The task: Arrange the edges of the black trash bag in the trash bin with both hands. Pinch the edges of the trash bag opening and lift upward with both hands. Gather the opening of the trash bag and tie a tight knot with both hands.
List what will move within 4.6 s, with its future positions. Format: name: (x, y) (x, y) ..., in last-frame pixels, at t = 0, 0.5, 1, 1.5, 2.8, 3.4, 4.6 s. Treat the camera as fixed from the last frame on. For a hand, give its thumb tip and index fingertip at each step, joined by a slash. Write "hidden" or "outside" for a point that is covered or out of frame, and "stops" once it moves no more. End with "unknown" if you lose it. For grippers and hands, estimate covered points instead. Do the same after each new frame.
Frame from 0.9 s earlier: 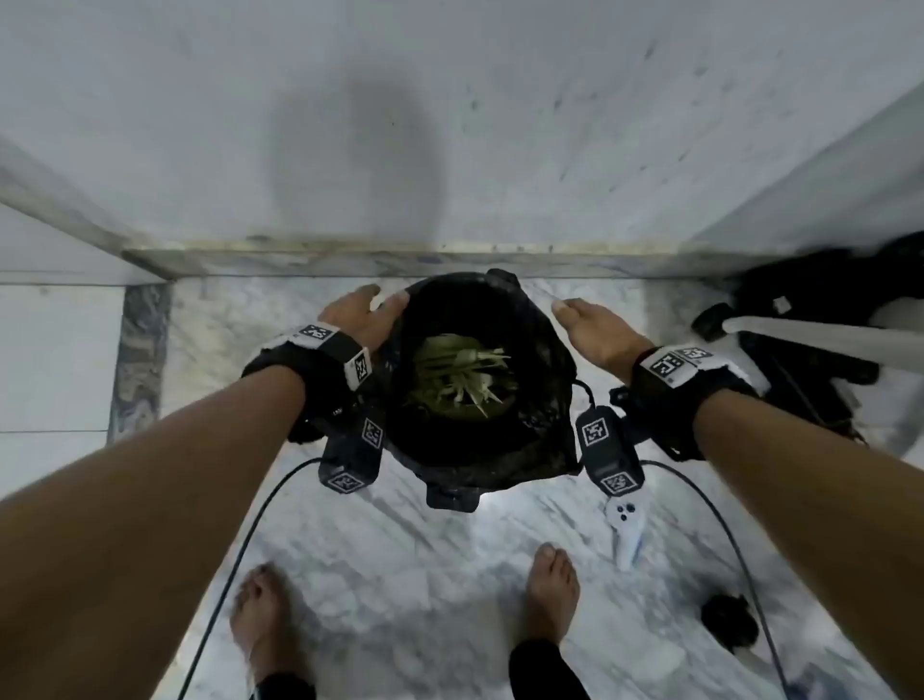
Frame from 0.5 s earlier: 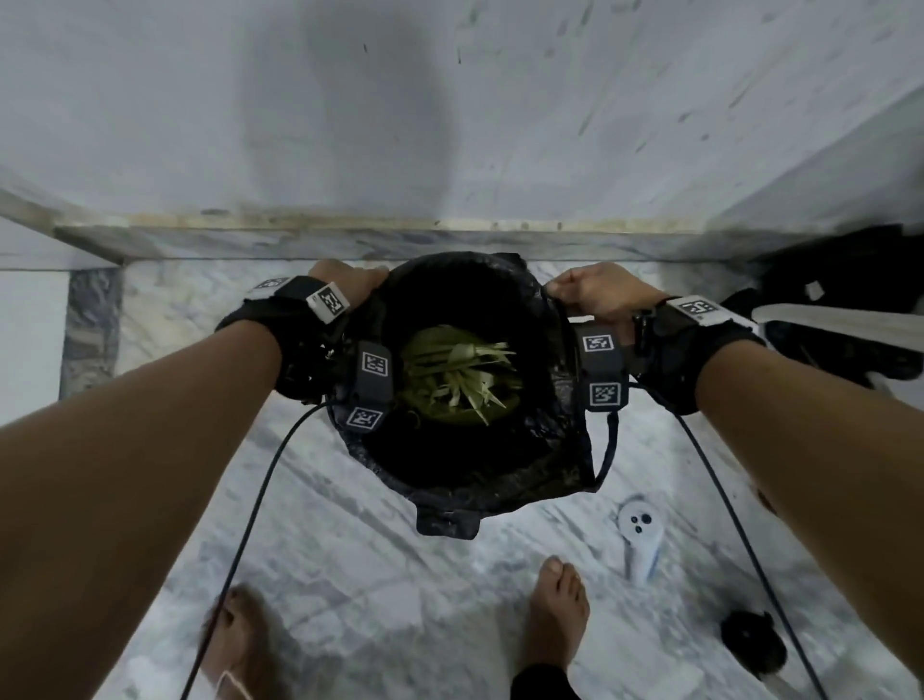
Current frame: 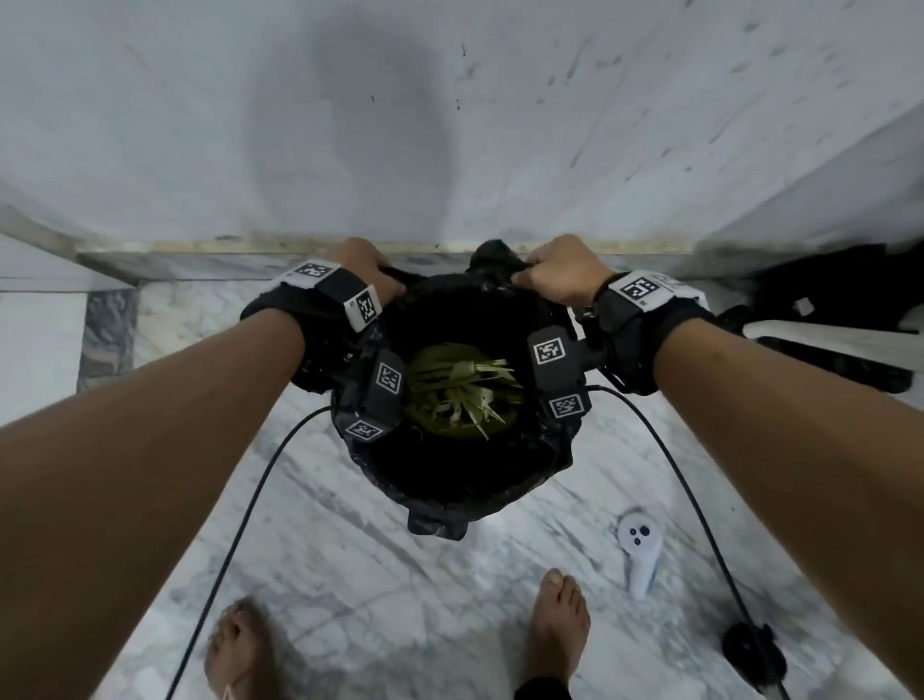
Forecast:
black trash bag: (458, 393) (454, 397) (470, 404) (467, 404) (464, 419) (468, 409) (464, 420)
left hand: (408, 282)/(400, 281) (343, 403)/(311, 389) (395, 477)/(378, 510) (358, 356)/(339, 357) (454, 383)/(460, 345) (422, 372)/(418, 354) (377, 332)/(383, 348)
right hand: (505, 274)/(524, 285) (590, 421)/(605, 374) (583, 459)/(579, 458) (544, 461)/(568, 440) (493, 401)/(467, 386) (509, 352)/(522, 321) (540, 359)/(570, 408)

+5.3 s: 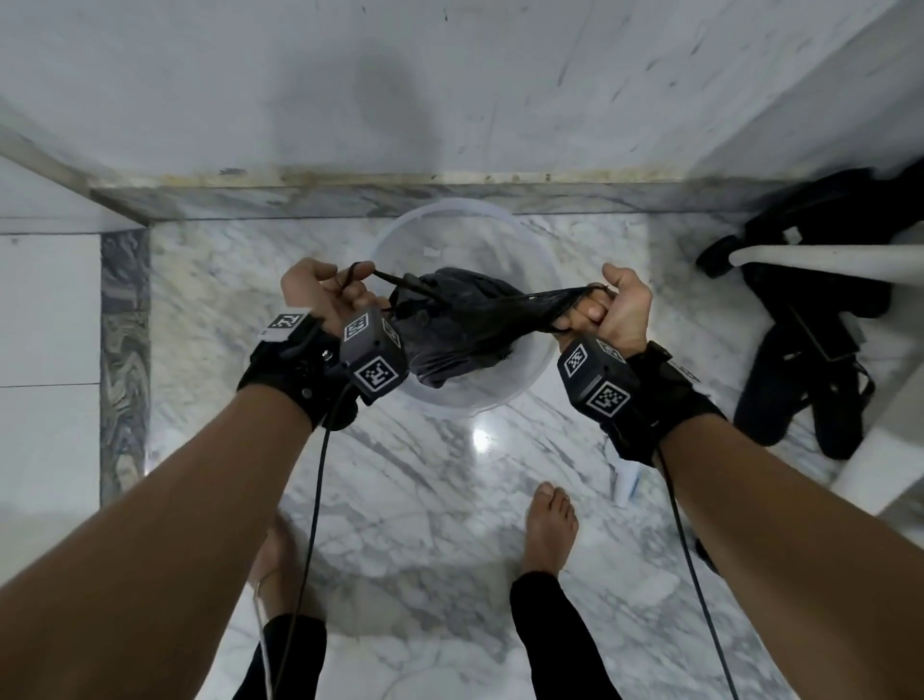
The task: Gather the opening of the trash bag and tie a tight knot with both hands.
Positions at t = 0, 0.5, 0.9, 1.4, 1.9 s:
left hand: (339, 274)/(372, 269) (403, 244)/(418, 224) (461, 248)/(465, 236) (395, 234)/(394, 234) (373, 302)/(375, 295)
right hand: (602, 270)/(615, 306) (487, 274)/(484, 251) (444, 291)/(430, 251) (516, 246)/(516, 252) (555, 304)/(549, 303)

